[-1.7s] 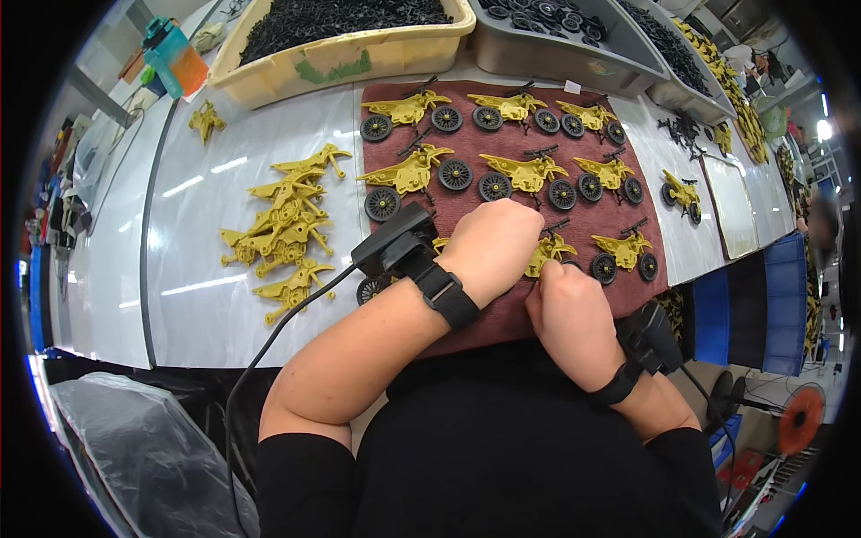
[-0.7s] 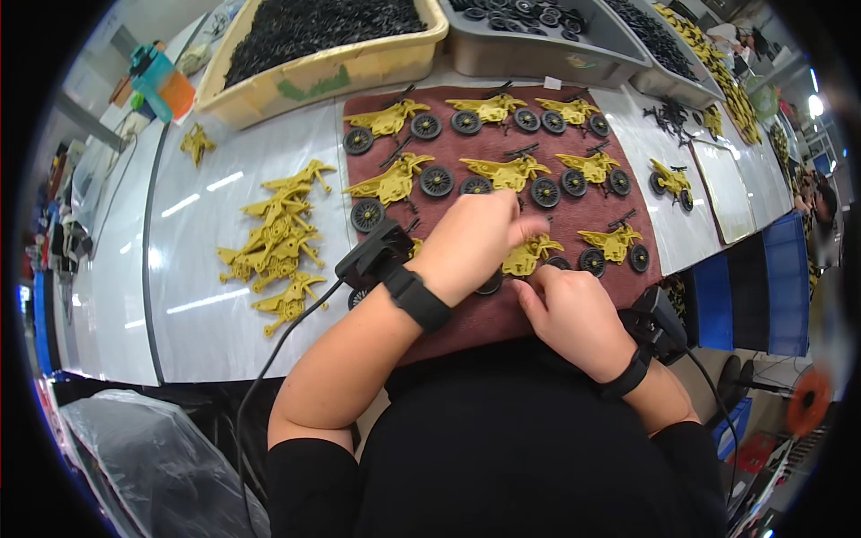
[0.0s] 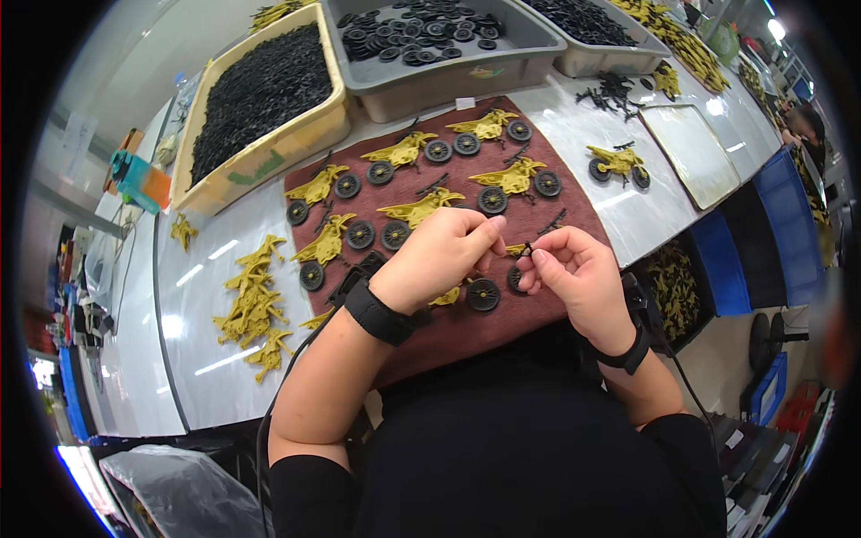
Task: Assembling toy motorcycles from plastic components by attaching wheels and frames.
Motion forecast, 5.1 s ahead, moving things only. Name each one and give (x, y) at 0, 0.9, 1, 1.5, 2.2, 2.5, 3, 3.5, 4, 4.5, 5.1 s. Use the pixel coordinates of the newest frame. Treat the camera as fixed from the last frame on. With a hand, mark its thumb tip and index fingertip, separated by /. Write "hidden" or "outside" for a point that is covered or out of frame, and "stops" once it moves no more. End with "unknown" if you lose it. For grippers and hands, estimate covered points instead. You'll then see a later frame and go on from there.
yellow toy motorcycle with black wheels: (320, 320) (320, 320) (320, 320) (320, 320) (320, 320) (320, 320) (320, 320) (320, 320) (320, 320) (320, 320) (344, 321)
yellow motorcycle frame half: (269, 354) hidden hidden hidden hidden hidden hidden (250, 316) (246, 308) (340, 314) (344, 314)
small black plastic kickstand: (526, 250) (562, 273) (563, 272) (564, 271) hidden hidden hidden hidden hidden hidden hidden
left hand: (506, 217)/(501, 256) (534, 241)/(525, 242) (537, 241)/(527, 242) (540, 239)/(532, 241) (538, 244)/(536, 244) (476, 133)/(458, 142) (253, 104)/(255, 91) (268, 334)/(256, 306) (254, 313)/(240, 291) (346, 338)/(335, 308) (350, 338)/(343, 313)
right hand: (535, 255)/(532, 248) (569, 282)/(573, 277) (567, 282)/(573, 280) (567, 277)/(576, 281) (564, 275)/(574, 279) (580, 265)/(583, 259) (568, 268)/(569, 264) (506, 265)/(505, 260) (439, 282)/(437, 274) (421, 291)/(421, 282) (389, 322)/(358, 303)

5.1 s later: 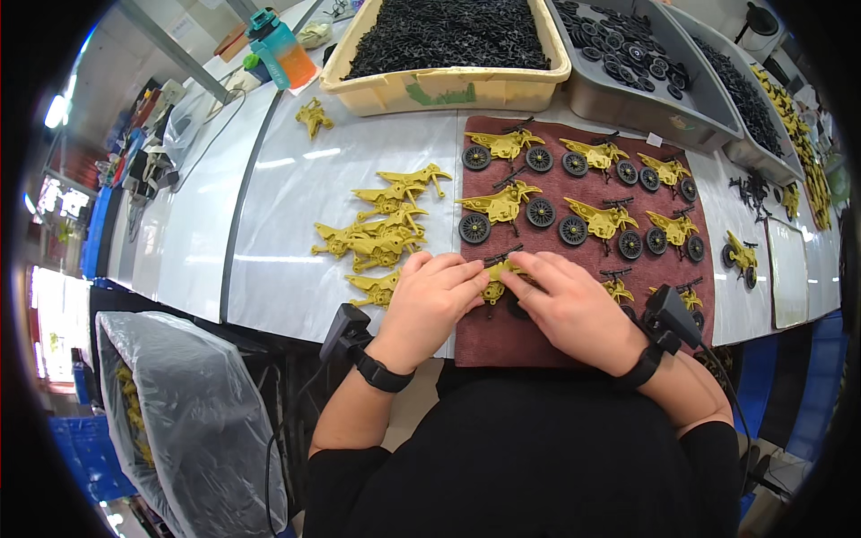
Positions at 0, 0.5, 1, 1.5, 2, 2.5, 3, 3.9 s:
yellow toy motorcycle with black wheels: (494, 288) (492, 283) (494, 277) (492, 288) (506, 295) (539, 352) (545, 334) (553, 288)
yellow motorcycle frame half: (494, 281) (492, 276) (495, 273) (491, 286) (504, 288) (538, 344) (544, 327) (544, 282)
left hand: (477, 305)/(486, 278) (475, 308)/(481, 276) (478, 295)/(486, 265) (480, 303)/(490, 274) (484, 321)/(492, 289) (511, 364)/(531, 338) (519, 357)/(535, 313) (527, 345)/(553, 310)
right hand: (533, 307)/(513, 276) (515, 319)/(499, 282) (512, 311)/(497, 270) (510, 289)/(501, 277) (521, 310)/(518, 280) (530, 365)/(539, 329) (542, 374)/(551, 306) (564, 340)/(578, 332)

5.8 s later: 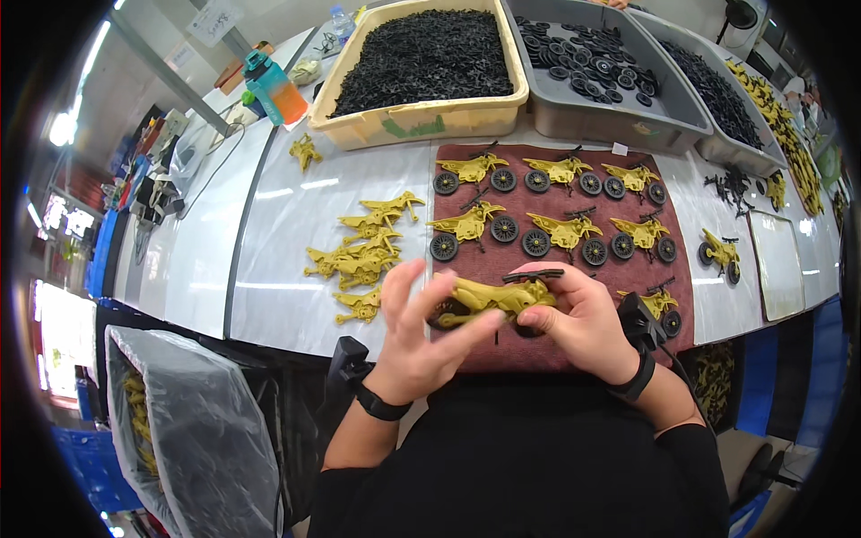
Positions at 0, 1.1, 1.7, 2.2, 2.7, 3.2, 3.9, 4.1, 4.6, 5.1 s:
yellow toy motorcycle with black wheels: (495, 299) (462, 322) (455, 302) stops
yellow motorcycle frame half: (492, 304) (459, 322) (455, 302) stops
yellow motorcycle frame half: (361, 305) (368, 305) (417, 311) (462, 301) (549, 282) (563, 342) (569, 357) stops
left hand: (479, 326)/(487, 315) (365, 330)/(352, 296) (399, 339)/(403, 300) (446, 330)/(449, 291) (518, 313)/(530, 272) (540, 341)/(557, 321) (541, 352)/(561, 330) (544, 351)/(560, 334) (549, 350)/(558, 336) (552, 354)/(553, 345)
right hand: (523, 314)/(514, 278) (481, 310)/(495, 272) (583, 297)/(583, 273) (577, 337)/(574, 292) (615, 283)/(605, 269) (583, 288)/(580, 278) (586, 294)/(585, 286) (588, 293)/(590, 289) (586, 291)/(585, 285) (580, 292)/(586, 287)

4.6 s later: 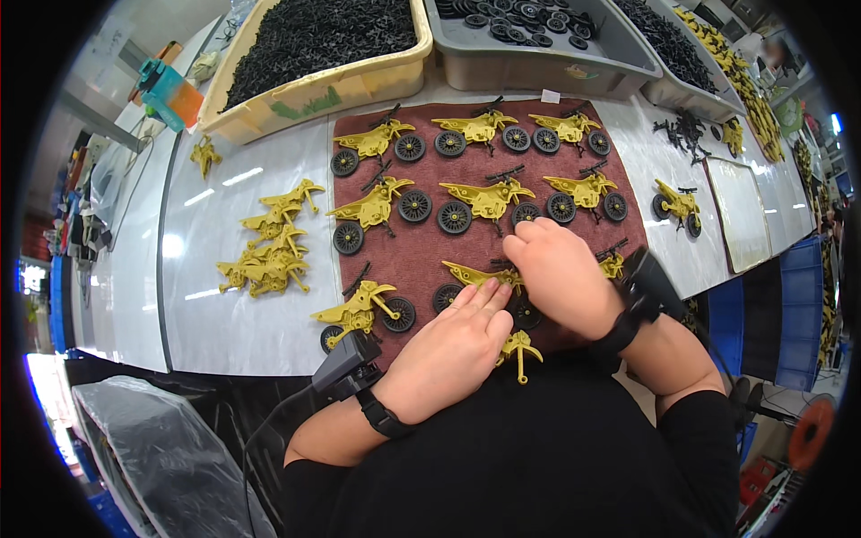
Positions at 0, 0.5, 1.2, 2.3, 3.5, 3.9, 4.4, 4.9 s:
yellow motorcycle frame half: (517, 347) (514, 352) (514, 353) (529, 387) (442, 267) (503, 287) (502, 284) (496, 284)
left hand: (486, 339)/(495, 322) (490, 342)/(490, 332) (493, 341)/(486, 335) (516, 361)/(495, 365) (447, 304)/(428, 235) (482, 311)/(501, 267) (477, 313)/(498, 276) (478, 318)/(492, 286)
right hand: (523, 264)/(519, 258) (515, 266)/(522, 259) (519, 258)/(519, 253) (552, 273)/(536, 275) (563, 239)/(549, 225) (551, 261)/(546, 247) (539, 294)/(543, 279) (513, 295)/(537, 278)

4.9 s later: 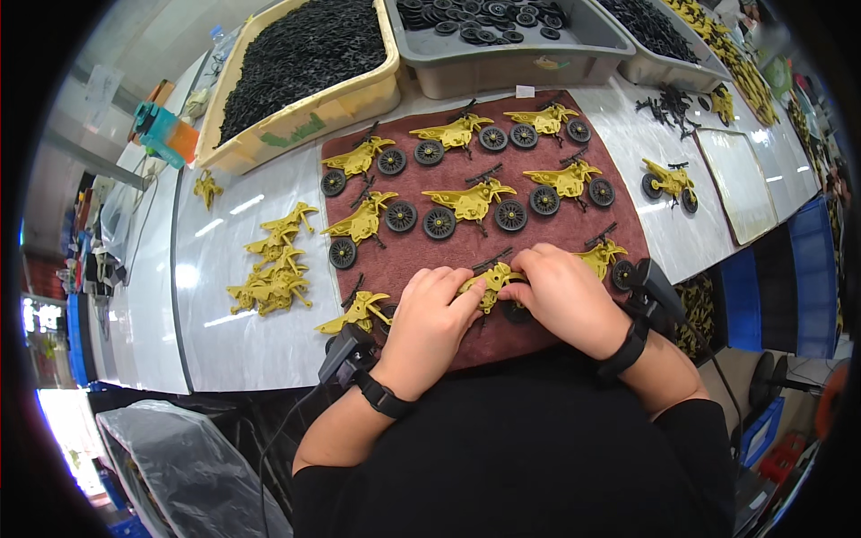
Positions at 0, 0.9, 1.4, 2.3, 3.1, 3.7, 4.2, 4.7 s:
yellow toy motorcycle with black wheels: (487, 288) (480, 286) (499, 297) (493, 324) (471, 302) (469, 301) (458, 306) (466, 312)
yellow motorcycle frame half: (487, 282) (480, 283) (499, 289) (493, 319) (469, 307) (467, 304) (459, 310) (466, 321)
left hand: (473, 318)/(482, 285) (469, 300)/(472, 272) (476, 322)/(478, 289) (473, 337)/(482, 299) (446, 322)/(440, 279) (450, 316)/(448, 291) (445, 334)/(435, 303) (455, 365)/(449, 351)
right hand: (506, 292)/(528, 273) (499, 286)/(487, 271) (510, 309)/(508, 246) (510, 321)/(507, 294) (500, 313)/(489, 267) (493, 304)/(484, 278) (485, 324)/(480, 275) (519, 330)/(526, 321)

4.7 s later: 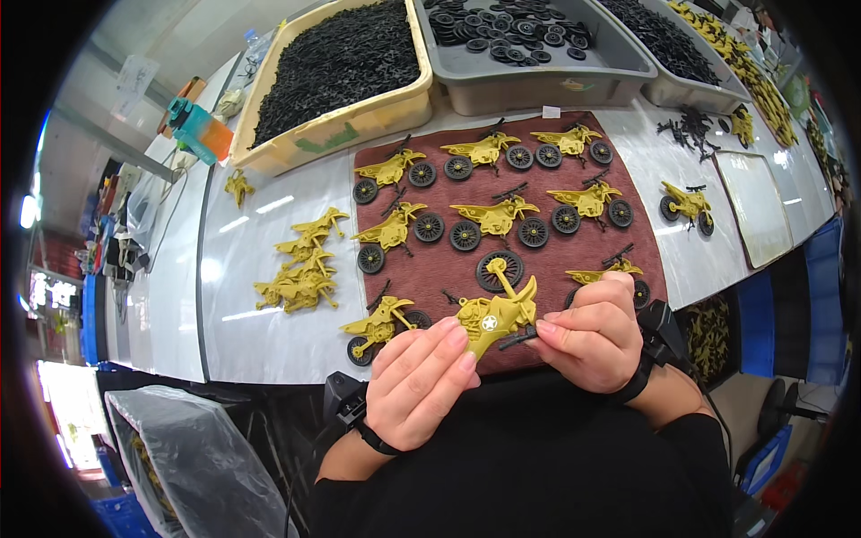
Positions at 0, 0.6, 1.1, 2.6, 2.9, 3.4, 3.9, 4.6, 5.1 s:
yellow toy motorcycle with black wheels: (487, 320) (486, 331) (491, 328) (505, 313) (513, 303) (500, 304) stops
yellow motorcycle frame half: (486, 330) (485, 336) (490, 334) (505, 316) (511, 303) (500, 304) stops
yellow motorcycle frame half: hidden (288, 293) (288, 293) (288, 293) (288, 293) (296, 289) (557, 243) (614, 279) (616, 275)
left hand: (472, 370)/(468, 355) (476, 363)/(460, 327) (469, 349)/(461, 322) (485, 314)/(492, 294) (350, 273)/(343, 250) (289, 313)/(285, 284) (513, 278)/(527, 234) (584, 308)/(594, 274) (584, 306)/(587, 275)
right hand: (535, 341)/(542, 332) (528, 330)/(536, 301) (509, 340)/(508, 305) (502, 327)/(510, 301) (540, 282)/(546, 259) (543, 274)/(553, 225) (641, 251)/(629, 228) (614, 283)/(627, 261) (609, 285)/(627, 266)

